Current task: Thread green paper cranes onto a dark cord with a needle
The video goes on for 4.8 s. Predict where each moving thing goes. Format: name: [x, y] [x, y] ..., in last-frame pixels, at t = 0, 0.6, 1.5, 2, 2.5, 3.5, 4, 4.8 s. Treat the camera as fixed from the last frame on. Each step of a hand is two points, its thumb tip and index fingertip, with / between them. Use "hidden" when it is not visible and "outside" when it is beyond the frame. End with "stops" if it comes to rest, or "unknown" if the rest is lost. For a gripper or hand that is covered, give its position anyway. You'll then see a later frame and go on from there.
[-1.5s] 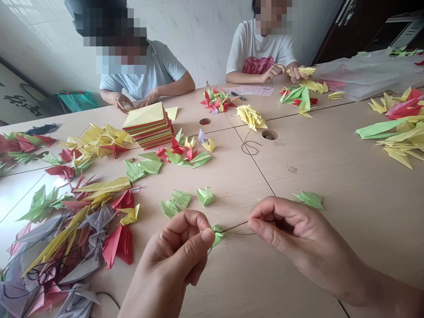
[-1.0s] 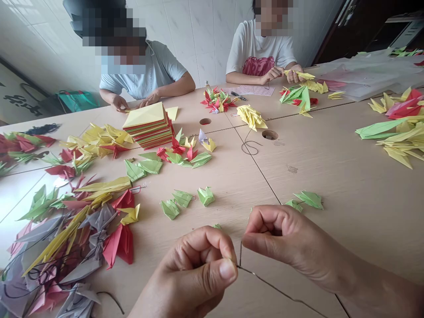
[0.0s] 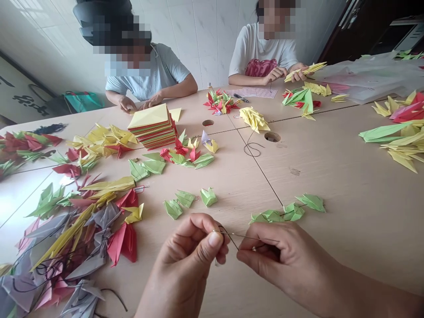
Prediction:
thin wire needle: [246, 237] [256, 243] [284, 295] [280, 257] [277, 228] [278, 171] [316, 128] [197, 244]
dark cord strung with green cranes: [285, 213] [241, 224] [290, 208] [274, 217] [255, 222] [256, 232] [293, 234] [299, 217]
green paper crane: [218, 236] [218, 236] [218, 236] [218, 236] [218, 236] [218, 236] [218, 236] [218, 268]
left hand: [227, 231]/[220, 240] [223, 231]/[216, 239] [245, 260]/[243, 271] [243, 247]/[238, 251] [242, 240]/[240, 253] [227, 240]/[221, 249] [216, 251]/[220, 230] [207, 243]/[206, 255]
right hand: [236, 251]/[248, 269] [254, 215]/[263, 232] [244, 233]/[243, 239] [263, 275]/[245, 273] [268, 231]/[250, 234] [278, 176]/[261, 195] [334, 152]/[293, 145] [234, 249]/[238, 260]

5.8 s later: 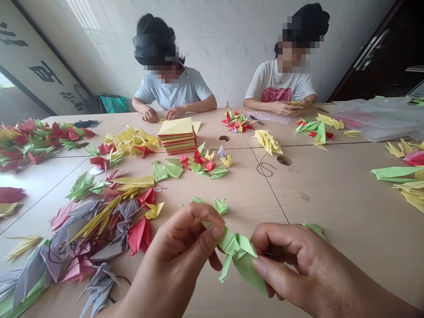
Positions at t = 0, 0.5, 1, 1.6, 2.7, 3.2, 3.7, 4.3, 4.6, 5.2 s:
thin wire needle: [227, 237] [235, 228] [243, 218] [235, 245] hidden [247, 242] hidden hidden hidden [247, 274]
green paper crane: [238, 252] [238, 248] [212, 232] [202, 232] [234, 258] [238, 246] [233, 244] [230, 242] [238, 239] [229, 234]
left hand: [226, 226]/[228, 238] [246, 257]/[232, 241] [214, 238]/[208, 205] [200, 238]/[204, 202] [242, 283]/[234, 229] [243, 252]/[231, 228] [238, 255]/[235, 225] [244, 251]/[234, 224] [238, 239]/[241, 244] [231, 251]/[236, 233]
right hand: [248, 261]/[262, 277] [249, 257]/[261, 275] [261, 239]/[250, 245] [259, 253]/[257, 259] [246, 249]/[248, 273] [251, 248]/[243, 235] [249, 242]/[239, 252] [256, 257]/[234, 259] [259, 243]/[246, 248] [250, 257]/[238, 262]

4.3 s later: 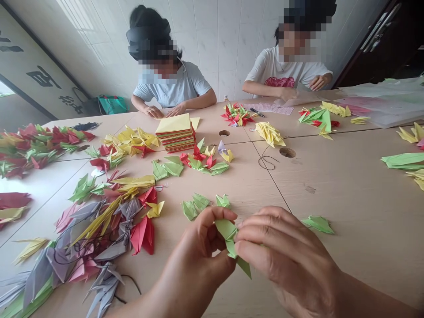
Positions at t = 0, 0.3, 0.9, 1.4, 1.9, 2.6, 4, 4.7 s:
thin wire needle: hidden hidden [249, 273] [260, 211] hidden hidden hidden [272, 169]
dark cord strung with green cranes: [317, 224] [319, 225] [312, 226] [256, 251] [256, 251] [248, 261] [267, 255] [282, 241]
green paper crane: [231, 240] [239, 237] [230, 231] [250, 232] [253, 229] [260, 239] [254, 244] [253, 239]
left hand: [246, 249]/[235, 221] [239, 237]/[242, 242] [232, 248]/[237, 230] [233, 224]/[244, 221] [242, 236]/[243, 236] [249, 244]/[251, 244] [236, 252]/[234, 258] [245, 255]/[234, 258]
right hand: [258, 255]/[234, 259] [262, 240]/[248, 247] [252, 255]/[240, 260] [255, 212]/[258, 220] [255, 220]/[255, 216] [256, 233]/[260, 234] [258, 216]/[263, 224] [283, 173]/[286, 185]

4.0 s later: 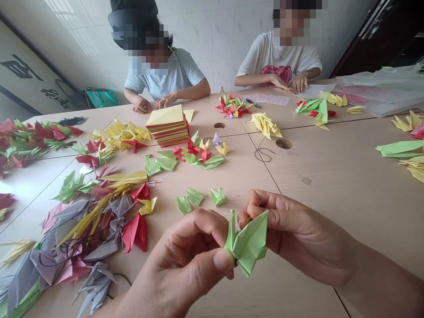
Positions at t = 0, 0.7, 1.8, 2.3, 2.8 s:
thin wire needle: hidden [267, 160] hidden [365, 163] [348, 189]
dark cord strung with green cranes: [261, 253] [277, 236] [291, 241] [273, 250] [267, 259]
green paper crane: [246, 241] [247, 235] [259, 262] [247, 291] [248, 286]
left hand: [227, 251]/[226, 257] [238, 252]/[227, 255] [238, 263]/[257, 281] [259, 285]/[275, 294] [264, 270]/[260, 248]
right hand: [252, 210]/[258, 218] [279, 163]/[282, 177] unknown

